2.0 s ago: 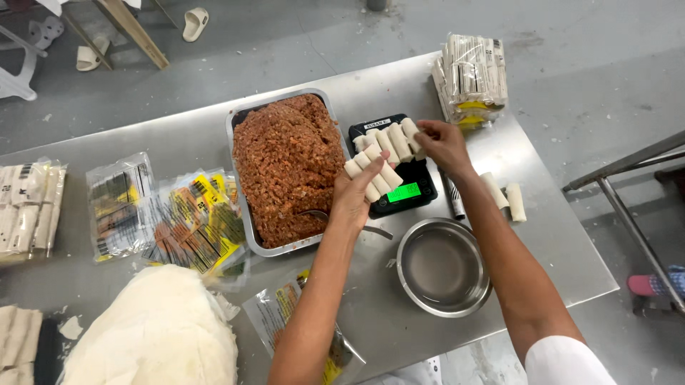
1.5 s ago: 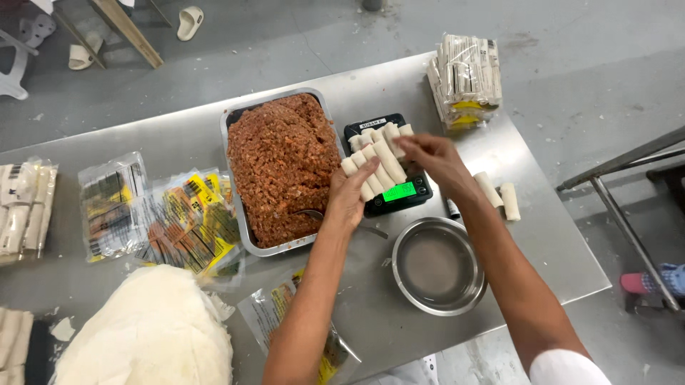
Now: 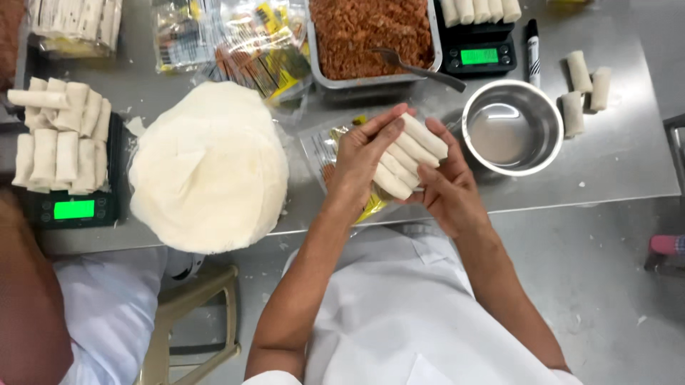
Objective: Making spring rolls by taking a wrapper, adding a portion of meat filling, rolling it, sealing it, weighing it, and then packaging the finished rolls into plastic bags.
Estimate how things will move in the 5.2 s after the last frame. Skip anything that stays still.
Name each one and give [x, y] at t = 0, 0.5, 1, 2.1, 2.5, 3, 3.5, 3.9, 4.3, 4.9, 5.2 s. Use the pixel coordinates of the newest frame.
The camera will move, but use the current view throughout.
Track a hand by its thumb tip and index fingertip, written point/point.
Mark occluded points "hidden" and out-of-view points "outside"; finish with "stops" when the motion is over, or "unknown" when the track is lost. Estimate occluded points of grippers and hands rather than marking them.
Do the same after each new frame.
clear printed plastic bag: [334, 163] [360, 171] [367, 167] [373, 140] [346, 160] [336, 152] [333, 133] [350, 128] [353, 127] [337, 141] [308, 139]
bunch of spring rolls: [409, 156] [415, 230] [426, 221] [361, 125] [315, 158] [306, 146] [304, 132] [322, 134] [332, 144] [308, 147] [307, 141]
single spring roll: hidden hidden hidden hidden hidden outside [529, 106] [414, 124] [380, 102] [308, 103] hidden
left hand: [404, 121]/[401, 101] [391, 199]/[397, 190] [425, 208]/[426, 205] [413, 211]/[423, 196] [284, 147]/[307, 130] [261, 133]/[300, 112] [254, 120]/[282, 93] [261, 135]/[290, 101] [275, 152]/[302, 107] [248, 159]/[286, 113] [263, 174]/[315, 124]
right hand: [425, 168]/[437, 124] [425, 250]/[449, 222] [419, 230]/[435, 199] [392, 117]/[362, 115] [412, 171]/[392, 132] [496, 6]/outside [538, 115]/[529, 98] [442, 145]/[438, 121] [409, 126]/[414, 121] [472, 124]/[434, 126] [310, 90]/[265, 50]

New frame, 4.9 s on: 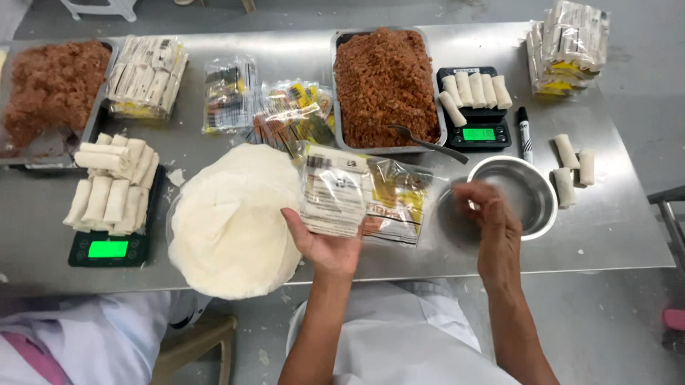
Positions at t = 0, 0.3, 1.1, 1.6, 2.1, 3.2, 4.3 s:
clear printed plastic bag: [362, 196] [345, 192] [396, 231] stops
bunch of spring rolls: [334, 199] [339, 194] [360, 209] stops
bunch of spring rolls: [475, 91] [475, 91] [475, 91] [475, 91] [443, 132] [435, 133] [439, 136]
left hand: [286, 207]/[319, 169] [296, 221]/[344, 180] [429, 191]/[418, 166] [429, 120]/[430, 111] [445, 127]/[436, 111] [450, 126]/[444, 120] [458, 109]/[450, 117]
right hand: [483, 187]/[449, 187] [360, 157]/[332, 128] [461, 116]/[467, 108] [449, 97]/[457, 79] [455, 136]/[459, 105] [443, 145]/[452, 109] [472, 97]/[480, 86]

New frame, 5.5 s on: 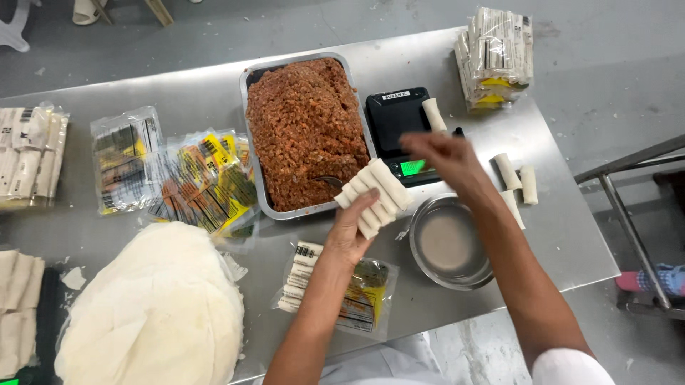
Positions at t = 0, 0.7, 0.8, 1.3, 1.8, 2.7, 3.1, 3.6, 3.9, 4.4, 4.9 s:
clear printed plastic bag: [345, 291] [345, 291] [345, 291] [345, 291] [345, 291] [327, 297] [342, 302] [356, 306] [366, 313] [368, 319] [363, 314]
bunch of spring rolls: [300, 278] [300, 278] [300, 278] [300, 278] [300, 278] [308, 285] [321, 293] [339, 290] [341, 298] stops
bunch of spring rolls: [374, 196] [361, 202] [358, 207] [332, 263] [370, 268] [387, 347] [404, 339] [396, 336] [416, 334] [395, 333] [374, 324]
left hand: [376, 198]/[371, 190] [370, 204]/[361, 206] [369, 210]/[360, 212] [315, 253]/[309, 216] [324, 308]/[319, 250] [341, 370]/[346, 347] [375, 359]/[388, 348] [333, 307]/[336, 281] [331, 314]/[336, 288] [330, 317]/[335, 290] [321, 311]/[324, 283]
right hand: [409, 147]/[409, 139] [396, 194]/[393, 171] [390, 209]/[391, 177] [332, 315]/[342, 228] [391, 301]/[404, 255] [402, 375]/[412, 336] [410, 366]/[432, 334] [409, 363]/[425, 323] [426, 362]/[440, 323] [408, 365]/[419, 326] [411, 345]/[422, 313]

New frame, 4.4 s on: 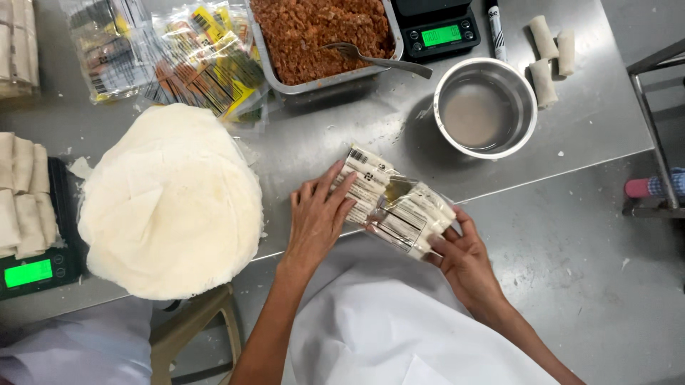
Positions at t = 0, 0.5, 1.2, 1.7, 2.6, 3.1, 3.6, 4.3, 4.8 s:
clear printed plastic bag: [391, 201] [385, 196] [364, 188] [368, 179] outside outside outside stops
bunch of spring rolls: [364, 184] [359, 183] [333, 186] [361, 207] outside outside hidden hidden hidden
bunch of spring rolls: [415, 219] [396, 209] [400, 204] [361, 181] outside outside hidden hidden hidden
three spring rolls: [550, 59] [550, 59] [550, 59] [550, 59] [550, 59] [550, 59] [564, 63] [567, 67] outside
left hand: [352, 199]/[356, 174] [342, 194]/[344, 166] [419, 169]/[424, 158] [369, 207]/[361, 185] [336, 177]/[370, 165] [337, 204]/[367, 197] [491, 151]/[512, 140] [550, 105]/[570, 45] [432, 19]/outside
right hand: [431, 242]/[442, 207] [434, 224]/[446, 195] [414, 241]/[413, 243] [390, 205]/[378, 176] outside outside [568, 51]/[570, 40] [574, 66]/[573, 50] outside

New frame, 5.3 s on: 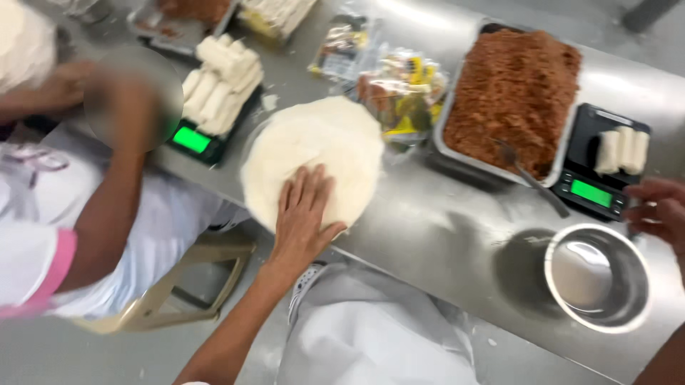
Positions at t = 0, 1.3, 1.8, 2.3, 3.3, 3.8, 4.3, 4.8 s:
thin round spring roll wrapper: [312, 163] [443, 225] [438, 233] [441, 223] [432, 225] stops
metal fork: [532, 180] [529, 174] [557, 153] [549, 155] [530, 161] [528, 130] [515, 169] [458, 256]
portion of meat filling: hidden hidden hidden hidden hidden [501, 121] [485, 157] [431, 242]
left hand: [344, 225]/[332, 179] [431, 270]/[433, 230] [428, 279]/[424, 253] [421, 287]/[422, 279] [423, 292]/[432, 254] [432, 282]/[435, 260] [424, 261]/[415, 201] [428, 256]/[429, 202]
right hand: [659, 201]/[641, 187] [529, 189]/[547, 176] [574, 165]/[558, 144] [496, 140]/[502, 129] [532, 203]/[514, 190] [553, 148]/[533, 135] [534, 184]/[524, 167] [494, 283]/[476, 268]

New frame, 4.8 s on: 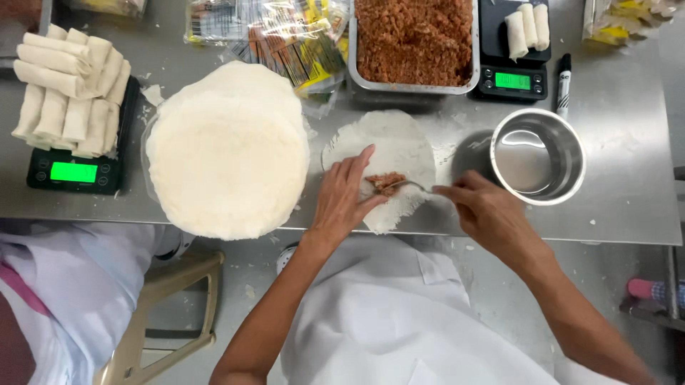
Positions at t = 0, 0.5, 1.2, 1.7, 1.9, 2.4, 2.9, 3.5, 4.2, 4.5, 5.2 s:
thin round spring roll wrapper: [380, 169] [378, 166] [386, 144] [370, 144] [368, 159] [380, 170] [378, 175] [381, 168] [375, 165] [375, 154] [498, 63]
metal fork: [415, 186] [438, 61] [447, 81] stops
left hand: [388, 198]/[370, 143] [380, 230]/[382, 228] [384, 167]/[384, 161] [354, 188]/[353, 160] [343, 187]/[353, 176] [396, 207]/[392, 184] [397, 217]/[394, 187] [378, 179]/[380, 179] [377, 173]/[374, 168] [368, 164]/[368, 159] [470, 87]/[468, 45]
right hand: [456, 199]/[435, 191] [460, 75]/[450, 62] [409, 170]/[411, 167] [406, 175]/[392, 163] [403, 188]/[389, 180] [534, 152]/[521, 141] [402, 155]/[369, 148] [390, 188]/[386, 175] [389, 169]/[381, 163] [393, 164]/[376, 153] [500, 79]/[505, 75]

